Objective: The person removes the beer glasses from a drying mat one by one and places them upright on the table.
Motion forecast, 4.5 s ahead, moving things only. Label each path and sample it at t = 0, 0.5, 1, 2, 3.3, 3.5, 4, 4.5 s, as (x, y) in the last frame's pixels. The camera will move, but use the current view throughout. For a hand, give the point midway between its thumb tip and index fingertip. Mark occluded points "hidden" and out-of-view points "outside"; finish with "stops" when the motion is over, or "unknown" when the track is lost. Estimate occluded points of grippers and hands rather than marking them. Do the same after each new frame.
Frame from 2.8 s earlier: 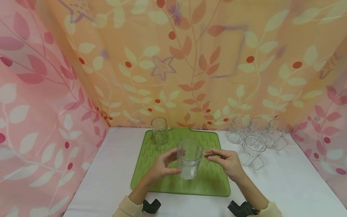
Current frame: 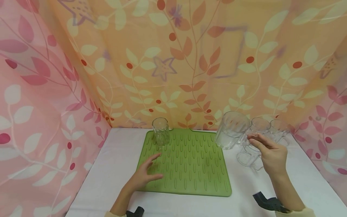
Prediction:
clear glass beer mug: (232, 130) (239, 129) (249, 127) (268, 129) (292, 136) (293, 139) (288, 145) (279, 151)
left hand: (161, 165) (157, 166) (152, 168) (144, 172) (140, 178) (140, 179) unknown
right hand: (254, 137) (261, 136) (271, 135) (290, 138) (317, 148) (317, 151) (310, 157) (298, 162)

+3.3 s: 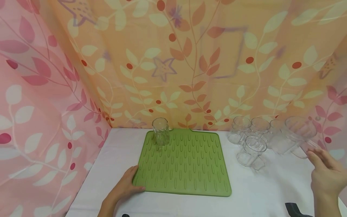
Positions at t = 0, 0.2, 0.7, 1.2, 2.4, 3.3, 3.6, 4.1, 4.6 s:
clear glass beer mug: (291, 136) (292, 139) (288, 145) (278, 151) (271, 153) stops
right hand: (316, 148) (316, 151) (309, 157) (298, 162) (282, 166) (297, 165) (288, 157) (251, 146) (214, 141)

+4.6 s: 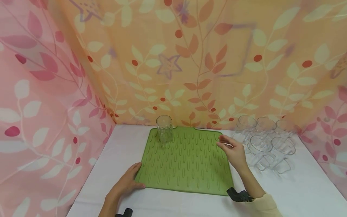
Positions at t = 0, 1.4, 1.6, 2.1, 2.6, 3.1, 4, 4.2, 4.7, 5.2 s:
clear glass beer mug: (165, 129) (165, 129) (165, 129) (164, 128) (165, 128) (166, 129) (169, 129) (170, 129) (173, 130) (177, 132)
right hand: (219, 140) (167, 138) (164, 139) (160, 138) (158, 139) (164, 139) (174, 136) (176, 134) (181, 134) (186, 136)

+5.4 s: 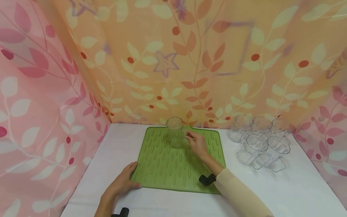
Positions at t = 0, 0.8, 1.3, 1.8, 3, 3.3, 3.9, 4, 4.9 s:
clear glass beer mug: (175, 132) (185, 130) (189, 131) (194, 134) (198, 138) (198, 138) (198, 136) stops
right hand: (185, 135) (195, 134) (201, 136) (207, 139) (211, 145) stops

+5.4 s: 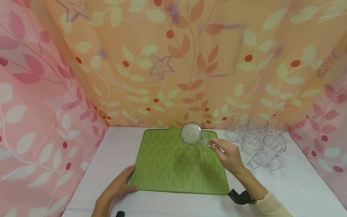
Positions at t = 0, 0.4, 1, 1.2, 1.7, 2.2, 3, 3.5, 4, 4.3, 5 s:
clear glass beer mug: (193, 135) (192, 135) (192, 136) (192, 138) (190, 139) (188, 142) (186, 144) stops
left hand: (135, 179) (136, 176) (142, 162) (145, 159) (155, 150) (164, 143) (177, 134) (183, 137) stops
right hand: (209, 146) (209, 146) (208, 147) (208, 147) (206, 148) (204, 151) (202, 153) (201, 154) stops

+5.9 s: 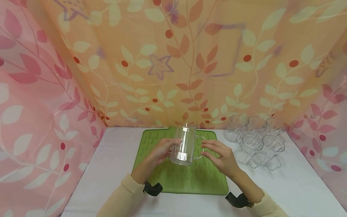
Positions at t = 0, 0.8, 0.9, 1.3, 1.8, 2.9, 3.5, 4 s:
clear glass beer mug: (183, 146) (184, 148) (184, 149) (184, 150) (185, 151) (187, 153) stops
left hand: (181, 143) (181, 144) (181, 145) (182, 147) (182, 150) (184, 154) stops
right hand: (201, 152) (207, 144) (207, 144) (204, 145) (202, 147) (203, 149) stops

